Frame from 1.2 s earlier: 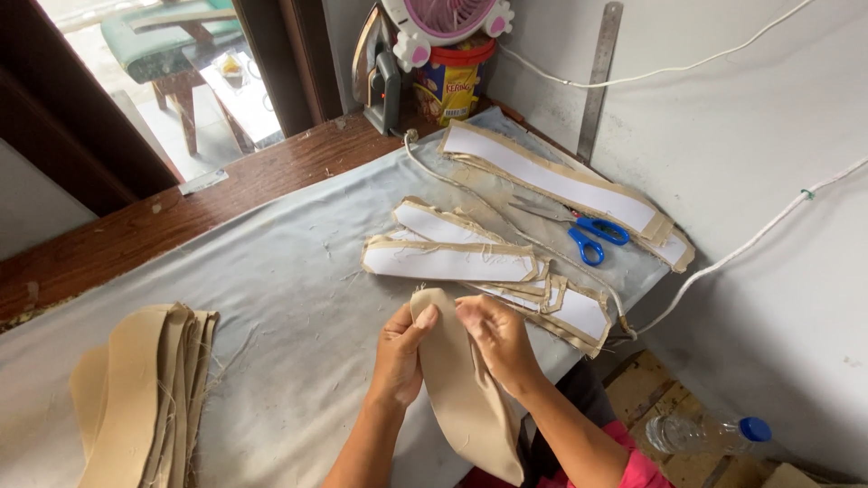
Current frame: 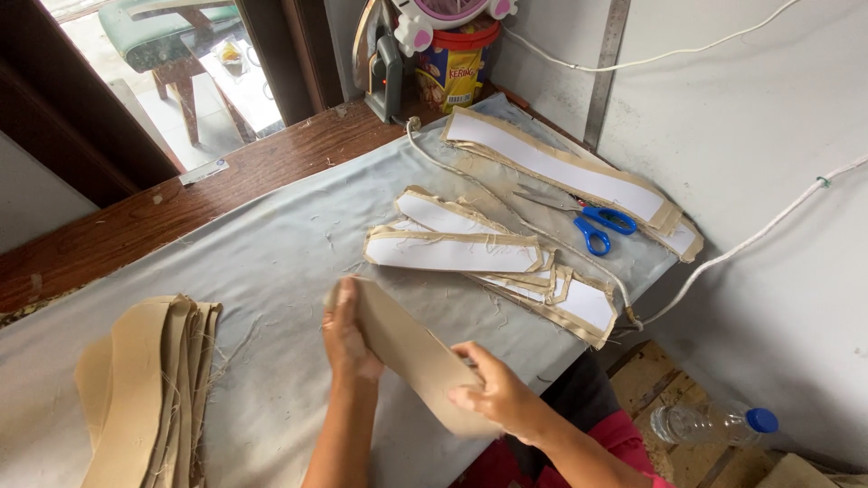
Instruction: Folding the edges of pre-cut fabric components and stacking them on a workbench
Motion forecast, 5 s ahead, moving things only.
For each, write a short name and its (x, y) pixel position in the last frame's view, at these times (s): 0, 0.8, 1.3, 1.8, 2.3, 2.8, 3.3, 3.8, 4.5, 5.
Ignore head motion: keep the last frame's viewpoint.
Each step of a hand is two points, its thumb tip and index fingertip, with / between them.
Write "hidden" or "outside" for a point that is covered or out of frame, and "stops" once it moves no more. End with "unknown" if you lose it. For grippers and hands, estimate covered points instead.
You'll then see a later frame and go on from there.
beige fabric cuff piece: (414, 355) (427, 316) (434, 294) (434, 307) (416, 310) (473, 320) (452, 323) (442, 332) stops
left hand: (349, 280)/(355, 283) (320, 287)/(314, 278) (470, 319)/(466, 346) (478, 338)/(486, 339) (473, 331)/(476, 316) (426, 316)/(393, 347) (388, 323)/(410, 305) (461, 338)/(458, 305) (389, 324)/(372, 293) (380, 321)/(361, 292)
right hand: (446, 396)/(439, 364) (519, 327)/(522, 354) (497, 328)/(484, 319) (480, 319)/(458, 320) (511, 315)/(483, 318) (554, 314)/(552, 309) (530, 325)/(492, 299) (506, 340)/(478, 317) (496, 362)/(501, 323) (503, 365)/(513, 326)

